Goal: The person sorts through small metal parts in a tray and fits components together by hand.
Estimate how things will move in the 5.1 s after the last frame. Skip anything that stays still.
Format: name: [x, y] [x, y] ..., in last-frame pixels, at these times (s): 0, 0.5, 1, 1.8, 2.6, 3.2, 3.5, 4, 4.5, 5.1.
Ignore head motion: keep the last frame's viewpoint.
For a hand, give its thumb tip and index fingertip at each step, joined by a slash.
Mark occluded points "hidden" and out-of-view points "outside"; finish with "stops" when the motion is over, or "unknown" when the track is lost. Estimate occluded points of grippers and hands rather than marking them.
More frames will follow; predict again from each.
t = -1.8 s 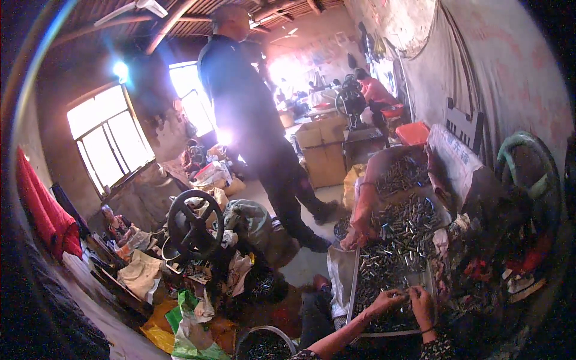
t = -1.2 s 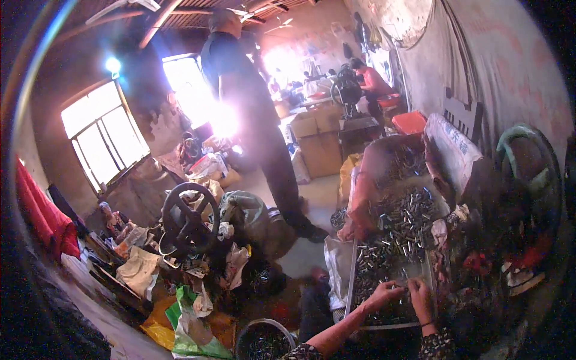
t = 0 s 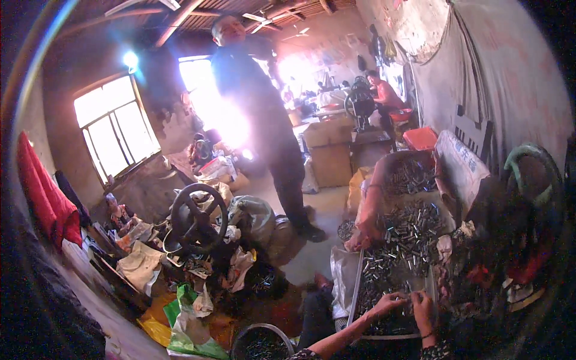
green machine handwheel: [535, 200] [535, 200] [535, 200] [535, 200] [535, 200] [535, 200] [544, 228] [534, 200] [538, 200] [530, 221]
left hand: [405, 299]/[406, 298] [404, 299]/[407, 297] [405, 299]/[407, 296] [404, 299]/[406, 298] [404, 293]/[408, 294] [437, 278]/[438, 282] [445, 268]/[444, 273] [437, 258]/[438, 258] [455, 262]/[452, 260] [422, 267]/[428, 271]
right hand: [414, 294]/[414, 295] [415, 293]/[415, 294] [413, 294]/[414, 293] [414, 294]/[416, 293] [506, 297]/[515, 286] unknown

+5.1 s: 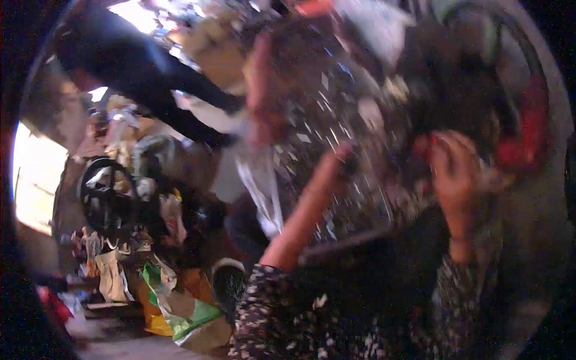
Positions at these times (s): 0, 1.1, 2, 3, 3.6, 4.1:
small metal tube part: hidden [356, 156] [359, 160] [406, 157] [416, 149] hidden
left hand: [346, 147]/[356, 149] [328, 174]/[331, 174] [348, 180]/[352, 171] [341, 194]/[344, 191] [346, 198]/[347, 192] [355, 197]/[356, 188]
right hand: [440, 150]/[443, 137] [362, 159]/[360, 155] [366, 162]/[363, 159] [410, 155]/[409, 154] [417, 150]/[420, 147] [420, 148]/[421, 148]

